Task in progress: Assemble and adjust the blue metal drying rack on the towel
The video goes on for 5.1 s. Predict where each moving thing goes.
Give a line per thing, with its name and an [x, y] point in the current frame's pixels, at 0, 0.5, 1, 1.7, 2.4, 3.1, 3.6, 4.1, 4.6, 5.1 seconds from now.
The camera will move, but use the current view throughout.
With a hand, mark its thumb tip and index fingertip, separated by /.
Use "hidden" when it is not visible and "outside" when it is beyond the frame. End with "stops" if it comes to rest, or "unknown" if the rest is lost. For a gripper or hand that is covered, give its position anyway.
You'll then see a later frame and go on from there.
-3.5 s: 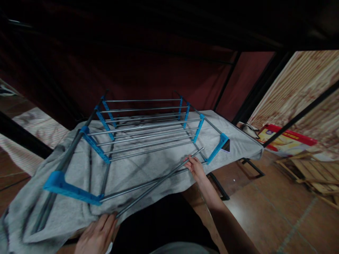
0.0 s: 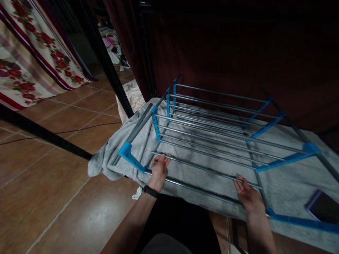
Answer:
thin silver metal rod: [200, 167] [200, 167] [200, 168] [198, 167] [198, 165] [199, 165] [205, 167] [197, 165] [190, 157] [191, 159]
left hand: [165, 155]/[161, 158] [164, 153]/[162, 156] [164, 156]/[163, 154] [162, 155]/[162, 153] [165, 156]/[166, 153] [177, 160]/[178, 157] [184, 164]/[185, 159] [193, 168]/[194, 163] [205, 166]/[202, 161] [199, 163]/[197, 161]
right hand: [243, 182]/[245, 181] [242, 182]/[244, 181] [242, 182]/[244, 180] [244, 180]/[245, 179] [242, 179]/[246, 180] [236, 177]/[237, 176] [228, 174]/[228, 174] [224, 173]/[223, 173] [224, 173]/[222, 174] [230, 177]/[232, 177]

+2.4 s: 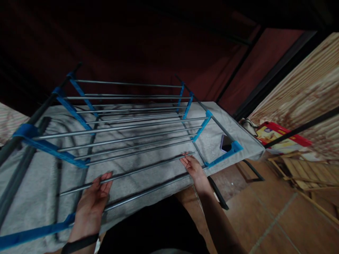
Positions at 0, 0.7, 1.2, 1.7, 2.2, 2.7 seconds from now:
thin silver metal rod: [147, 167] [148, 167] [155, 165] [145, 169] [132, 167] [135, 167]
left hand: [103, 183]/[101, 178] [122, 177]/[121, 173] [131, 176]/[131, 170] [142, 174]/[142, 168] [150, 166]/[148, 163] [144, 167]/[143, 165]
right hand: [186, 157]/[188, 155] [180, 158]/[182, 156] [174, 159]/[175, 159] [170, 161]/[170, 161] [170, 161]/[171, 162] [176, 161]/[178, 160]

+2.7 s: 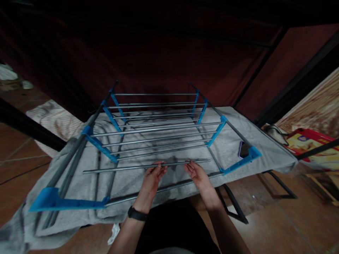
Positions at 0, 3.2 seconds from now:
thin silver metal rod: [154, 165] [171, 165]
left hand: [162, 165]/[160, 164] [132, 178]/[138, 173]
right hand: [190, 163]/[192, 163] [206, 157]/[206, 156]

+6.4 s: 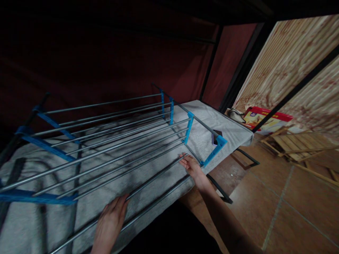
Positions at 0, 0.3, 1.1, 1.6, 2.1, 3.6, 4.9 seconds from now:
thin silver metal rod: [147, 183] [148, 183] [149, 183] [146, 186] [145, 187] [148, 183] [138, 184]
left hand: [127, 204]/[128, 197] [128, 204]/[128, 198] [129, 204]/[130, 197] [129, 203]/[132, 198] [130, 203]/[132, 197] [126, 205]/[129, 198] [117, 206]/[123, 197]
right hand: [183, 156]/[185, 155] [184, 155]/[187, 156] [184, 155]/[185, 156] [182, 155]/[186, 157] [181, 160]/[185, 158] [173, 166]/[174, 165] [162, 173]/[155, 169]

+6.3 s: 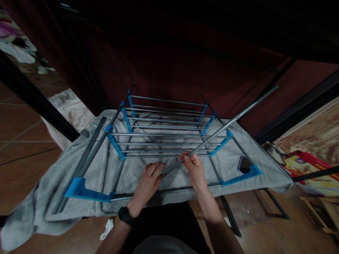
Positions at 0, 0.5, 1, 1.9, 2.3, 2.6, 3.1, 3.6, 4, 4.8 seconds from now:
thin silver metal rod: [213, 136] [183, 154] [173, 163] [176, 171] [174, 171] [174, 173] [173, 173] [173, 173] [172, 173] [173, 168]
left hand: [162, 175]/[166, 165] [145, 172]/[152, 165] [135, 176]/[144, 168] [145, 178]/[146, 176] [143, 178]/[146, 175] [145, 179]/[147, 176] [145, 179]/[149, 177] [145, 180]/[151, 177] [146, 180]/[151, 177] [146, 176]/[148, 173]
right hand: [185, 156]/[185, 155] [182, 152]/[183, 151] [197, 158]/[198, 159] [212, 165]/[213, 167] [210, 168]/[212, 168] stops

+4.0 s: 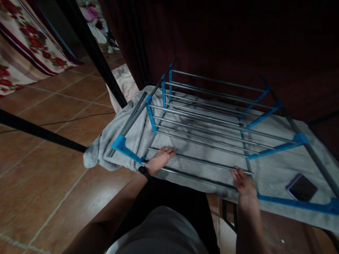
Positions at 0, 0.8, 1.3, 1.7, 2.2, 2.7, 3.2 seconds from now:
right hand: [239, 171]/[241, 172] [243, 167]/[245, 171] stops

